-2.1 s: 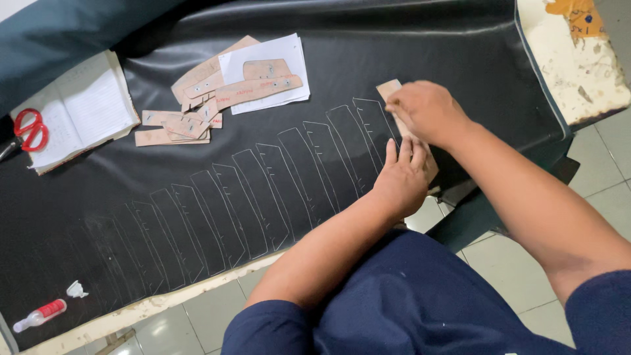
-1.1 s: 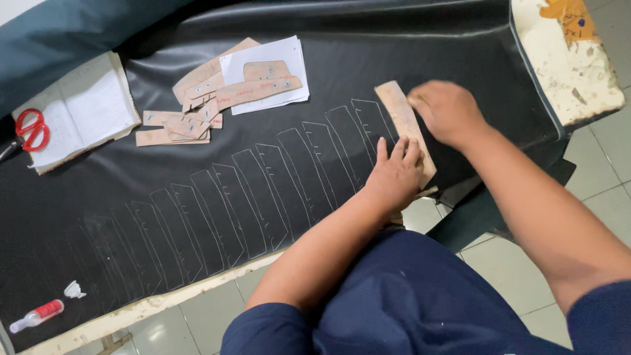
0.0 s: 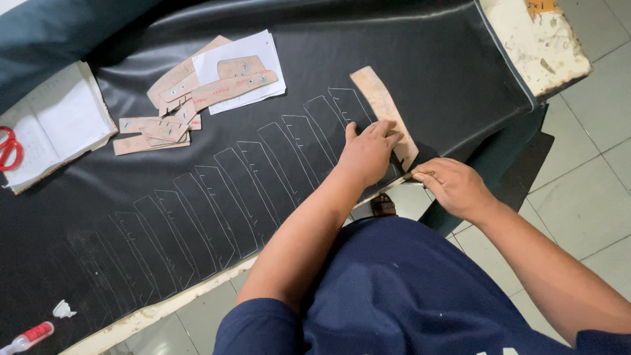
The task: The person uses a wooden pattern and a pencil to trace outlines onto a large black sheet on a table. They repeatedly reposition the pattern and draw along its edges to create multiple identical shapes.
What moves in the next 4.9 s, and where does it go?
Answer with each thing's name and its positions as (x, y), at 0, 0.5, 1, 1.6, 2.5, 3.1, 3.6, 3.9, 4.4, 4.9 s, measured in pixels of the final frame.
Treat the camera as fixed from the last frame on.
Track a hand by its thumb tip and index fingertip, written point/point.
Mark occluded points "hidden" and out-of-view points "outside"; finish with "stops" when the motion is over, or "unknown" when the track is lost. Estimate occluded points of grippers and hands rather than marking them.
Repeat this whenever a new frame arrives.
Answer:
notched tan wooden pattern: (389, 115) (389, 115) (389, 115) (387, 112) (376, 118) (439, 108) (421, 97) (422, 96) (423, 102) (422, 105)
small thin pencil: (418, 175) (419, 163) (409, 147) (404, 140) (435, 110) (456, 91) (450, 96) hidden hidden hidden
left hand: (378, 151)/(400, 134) (380, 148)/(398, 134) (380, 143)/(396, 137) (373, 134)/(394, 122) (334, 187)/(341, 157) (352, 172)/(351, 155) (409, 144)/(403, 112) (427, 139)/(411, 93) (427, 144)/(412, 100) (410, 133)/(414, 107)
right hand: (418, 176)/(417, 172) (415, 165)/(415, 160) (410, 150)/(409, 144) (403, 142)/(402, 137) (376, 140)/(397, 115) (439, 102)/(444, 88) (438, 117)/(442, 90) (443, 135)/(438, 101) (449, 143)/(440, 108) (448, 144)/(439, 111)

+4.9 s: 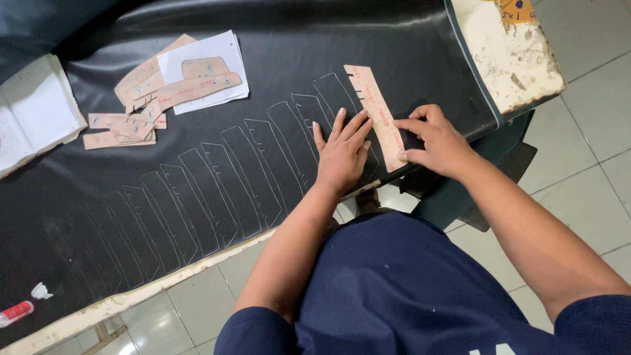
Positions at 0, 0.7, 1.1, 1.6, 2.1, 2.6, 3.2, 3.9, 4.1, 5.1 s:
notched tan wooden pattern: (380, 117) (379, 117) (378, 118) (377, 118) (377, 118) (378, 116) (368, 105) (373, 112) (371, 110) (370, 107)
small thin pencil: hidden hidden hidden hidden hidden hidden hidden (356, 84) (358, 79) (346, 53)
left hand: (366, 146)/(371, 120) (383, 161)/(372, 120) (385, 162)/(372, 120) (377, 151)/(372, 121) (381, 157)/(372, 121) (381, 160)/(381, 141) (388, 158)/(378, 132) (381, 153)/(381, 146) (379, 152)/(381, 145) (373, 152)/(378, 141)
right hand: (404, 158)/(398, 124) (403, 159)/(397, 124) (405, 159)/(396, 125) (407, 161)/(395, 125) (406, 162)/(395, 125) (400, 126)/(393, 112) (367, 127)/(370, 123) (352, 86)/(355, 84) (353, 81)/(356, 78) (339, 55)/(340, 56)

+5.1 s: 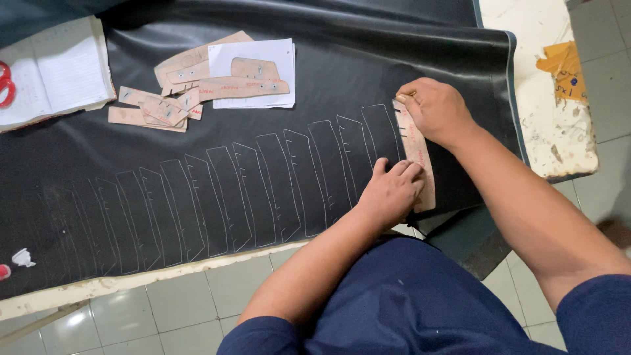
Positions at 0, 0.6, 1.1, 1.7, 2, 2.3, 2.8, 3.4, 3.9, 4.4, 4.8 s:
notched tan wooden pattern: (417, 152) (421, 155) (420, 159) (422, 164) (422, 163) (422, 164) (427, 149) (452, 149) stops
small thin pencil: (408, 97) (439, 130) (462, 221) (441, 235) (433, 207) (443, 188) (460, 158) (479, 124) hidden hidden hidden
left hand: (411, 196)/(418, 186) (415, 197)/(420, 187) (419, 205)/(422, 186) (406, 196)/(423, 190) (403, 193)/(417, 189) (403, 201)/(421, 173) (414, 215)/(408, 165) (439, 199)/(438, 152) (448, 202)/(443, 152) stops
right hand: (402, 97)/(401, 97) (435, 131)/(434, 129) (456, 223)/(455, 217) (435, 237)/(433, 229) (429, 209)/(428, 203) (441, 185)/(439, 181) (443, 172)/(447, 165) (463, 136)/(475, 124) (462, 185)/(464, 165) (462, 190)/(464, 169) (461, 193)/(463, 169)

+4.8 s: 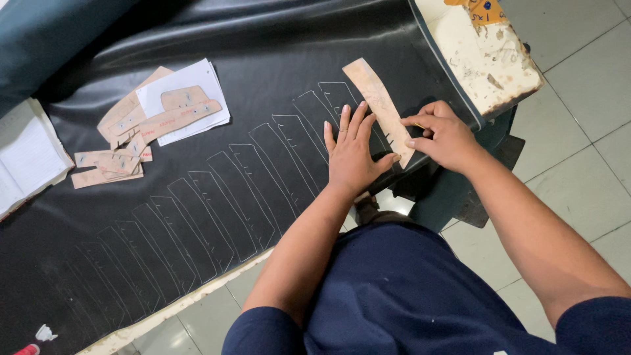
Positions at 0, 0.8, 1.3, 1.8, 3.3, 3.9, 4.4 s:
small thin pencil: hidden hidden hidden (380, 117) hidden (429, 146) (420, 171)
left hand: (396, 159)/(372, 115) (396, 159)/(374, 116) (403, 161)/(400, 142) (396, 166)/(395, 146) (391, 155)/(397, 132) (380, 151)/(397, 135) (375, 150)/(396, 136)
right hand: (408, 145)/(402, 121) (409, 146)/(403, 122) (392, 111)/(392, 108) (376, 123)/(381, 121) (381, 73)/(383, 72) (426, 149)/(425, 144) (412, 174)/(411, 168)

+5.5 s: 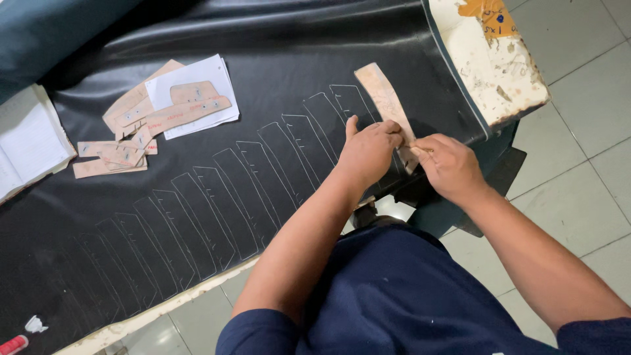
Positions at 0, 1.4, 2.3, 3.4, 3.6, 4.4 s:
notched tan wooden pattern: (392, 113) (392, 115) (423, 102) stops
small thin pencil: (419, 149) hidden (448, 100) (448, 106) hidden hidden
left hand: (384, 145)/(401, 144) (389, 172)/(394, 139) (419, 146)/(414, 105) (418, 147)/(417, 108) (418, 148)/(422, 110) (418, 145)/(430, 123)
right hand: (417, 150)/(416, 144) (400, 128)/(404, 122) (437, 114)/(437, 95) (437, 123)/(437, 101) stops

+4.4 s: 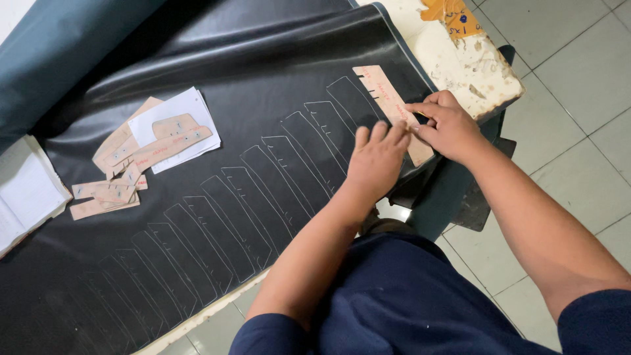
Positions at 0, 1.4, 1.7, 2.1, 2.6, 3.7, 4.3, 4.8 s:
small thin pencil: hidden (379, 85) (378, 79) (367, 70) (366, 64) hidden (449, 156) (432, 174)
left hand: (395, 154)/(405, 130) (409, 160)/(413, 130) (409, 159)/(413, 133) (403, 156)/(412, 136) (404, 159)/(412, 138) (403, 155)/(412, 137) (395, 161)/(417, 143) (396, 160)/(417, 148)
right hand: (415, 130)/(409, 108) (376, 88)/(377, 86) (376, 81)/(378, 78) (363, 72)/(364, 69) (362, 68)/(361, 65) (406, 92)/(407, 88) (448, 158)/(449, 153) (430, 177)/(430, 171)

